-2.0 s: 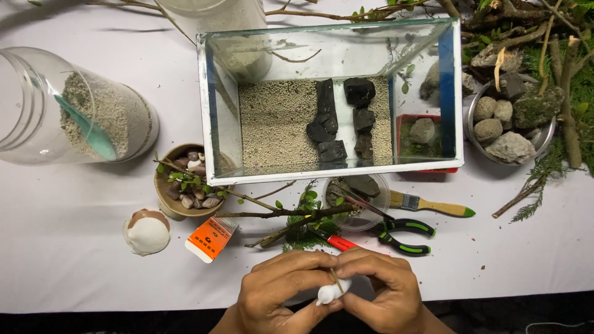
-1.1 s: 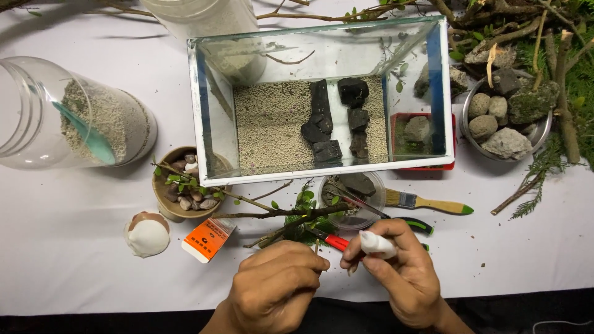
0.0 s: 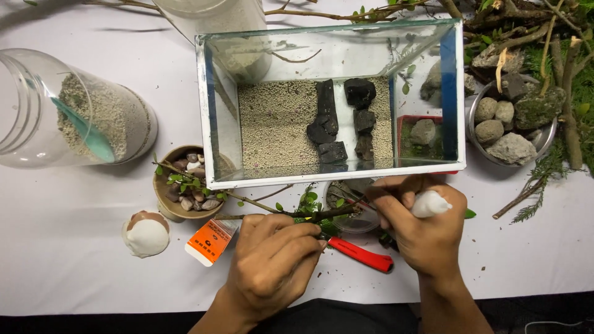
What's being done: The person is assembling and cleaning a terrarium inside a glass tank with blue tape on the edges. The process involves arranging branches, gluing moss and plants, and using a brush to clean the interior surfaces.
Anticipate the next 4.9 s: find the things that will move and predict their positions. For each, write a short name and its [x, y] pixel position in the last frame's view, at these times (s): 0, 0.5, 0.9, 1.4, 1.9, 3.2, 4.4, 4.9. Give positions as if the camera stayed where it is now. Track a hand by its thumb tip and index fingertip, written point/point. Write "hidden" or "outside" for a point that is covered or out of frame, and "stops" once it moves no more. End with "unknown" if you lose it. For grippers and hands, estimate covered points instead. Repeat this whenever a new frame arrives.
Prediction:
white glue bottle: [430, 204] [417, 195] [412, 194] [407, 199] [441, 221] [370, 230] [362, 230] [357, 233]
short thin twig: [357, 201] [348, 201] [345, 199] [338, 196] stops
forked branch with small leaves: [277, 213] [264, 210] [262, 208] [264, 209] [264, 211] [258, 209] stops
left hand: [321, 238]/[315, 248] [317, 223]/[317, 229] [314, 231]/[321, 232] [322, 234]/[322, 234] [320, 228]/[319, 233] [318, 217]/[319, 213] [311, 218]/[331, 204] [310, 221]/[330, 204]
right hand: [378, 192]/[406, 214] [370, 195]/[372, 198] [361, 182]/[384, 199] [355, 184]/[358, 192] [399, 234]/[423, 226] [360, 241]/[366, 225] [346, 234]/[353, 220] [338, 233]/[346, 232]

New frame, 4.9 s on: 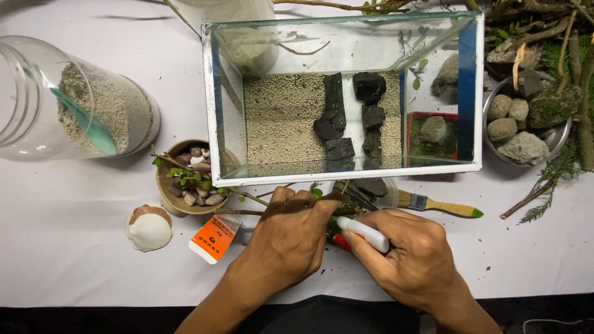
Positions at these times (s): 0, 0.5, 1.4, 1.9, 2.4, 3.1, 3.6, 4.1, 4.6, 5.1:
white glue bottle: [365, 233] [365, 231] [438, 190] [412, 184] stops
metal tweezers: [362, 198] [362, 198] [362, 198] [362, 198] [380, 208] [386, 207] [383, 205] [381, 231] [364, 233] [364, 230]
right hand: [345, 232]/[353, 231] [346, 232]/[354, 227] [427, 195]/[453, 176] [401, 193]/[426, 177] [379, 228]/[399, 217] [409, 227]/[407, 213] [403, 232]/[394, 214] [390, 242]/[395, 229] [377, 240]/[375, 231] [381, 247]/[372, 231]

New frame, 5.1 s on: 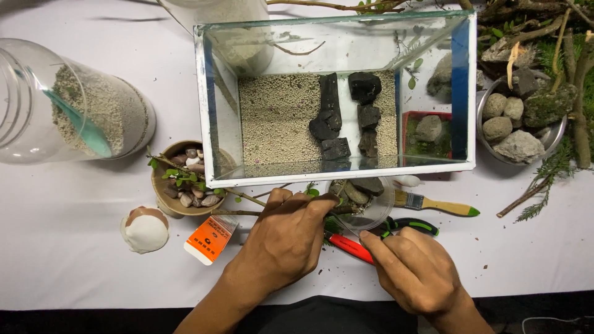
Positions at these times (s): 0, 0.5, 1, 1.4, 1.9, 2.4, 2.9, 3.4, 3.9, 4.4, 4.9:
metal tweezers: [351, 230] [349, 230] [348, 229] [351, 236] [361, 247] [367, 249] [369, 245] [369, 246] [368, 247] [372, 241] [376, 231]
left hand: [315, 214]/[330, 205] [311, 216]/[332, 206] [312, 215]/[332, 207] [315, 218]/[336, 208] [318, 219]/[336, 208] [316, 216]/[335, 207] [326, 219]/[323, 201] [299, 210]/[312, 206] [294, 215]/[304, 211] [299, 214]/[307, 211] [301, 211]/[305, 215]
right hand: [376, 247]/[367, 231] [374, 253]/[366, 235] [375, 253]/[365, 236] [366, 251]/[362, 238] [358, 243]/[359, 231] [350, 235]/[345, 222] [354, 230]/[345, 219] [351, 230]/[345, 219] [352, 231]/[345, 217] [352, 231]/[347, 220] [356, 226]/[350, 216]

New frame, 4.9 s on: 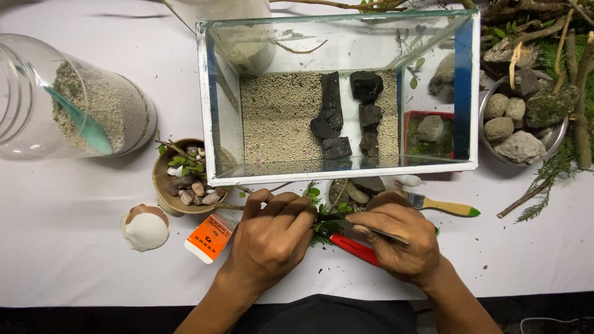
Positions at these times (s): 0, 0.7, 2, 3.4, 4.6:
short thin twig: [339, 195] hidden [337, 254] [344, 219] [337, 191]
forked branch with small leaves: [264, 206] [263, 203] [278, 206] stops
metal tweezers: [377, 231] [398, 224] [405, 260] [411, 252] [368, 231]
left hand: [302, 211]/[306, 215] [301, 212]/[313, 198] [338, 235]/[336, 224] [342, 236]/[313, 198] [321, 213]/[337, 200]
right hand: [357, 226]/[351, 216] [377, 216]/[379, 204] [384, 267]/[384, 248] [398, 253]/[387, 235] [379, 234]/[358, 215]

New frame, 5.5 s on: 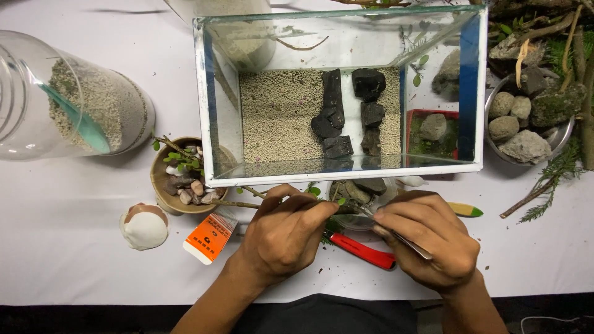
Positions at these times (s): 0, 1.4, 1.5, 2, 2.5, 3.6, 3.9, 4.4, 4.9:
forked branch with small leaves: [260, 203] [266, 204] [265, 203] [265, 204] [265, 204] [265, 201] [264, 200] [281, 205] [289, 219]
metal tweezers: [394, 233] [360, 231] [354, 237] [354, 242] [356, 249] [348, 253] [349, 252] [351, 250] [383, 264]
left hand: [324, 211]/[333, 204] [321, 212]/[330, 209] [320, 212]/[330, 210] [318, 213]/[325, 213] [316, 215]/[324, 220] [321, 226]/[334, 214] [321, 224]/[331, 215] [310, 255]/[316, 251] [326, 287]/[315, 289]
right hand: [378, 224]/[377, 215] [385, 265]/[369, 251] [381, 270]/[358, 250] [370, 260]/[352, 250] [366, 266]/[346, 243] [355, 269]/[337, 249] [350, 263]/[337, 250] [351, 261]/[339, 249] [388, 272]/[366, 263]

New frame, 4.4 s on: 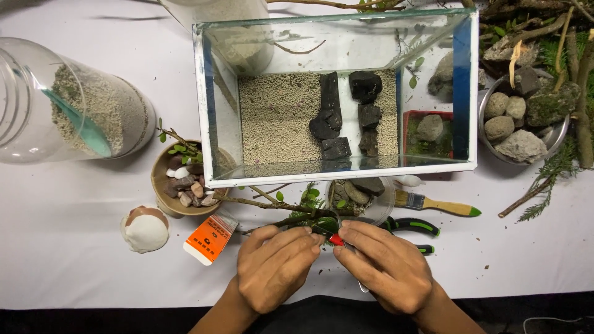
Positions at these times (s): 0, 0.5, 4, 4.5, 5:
forked branch with small leaves: [280, 206] [288, 219] hidden hidden [42, 235]
metal tweezers: [350, 250] [381, 263] hidden hidden hidden
left hand: [310, 255]/[316, 251] [326, 287]/[315, 289] unknown
right hand: [350, 260]/[338, 249] [386, 270]/[364, 262] unknown

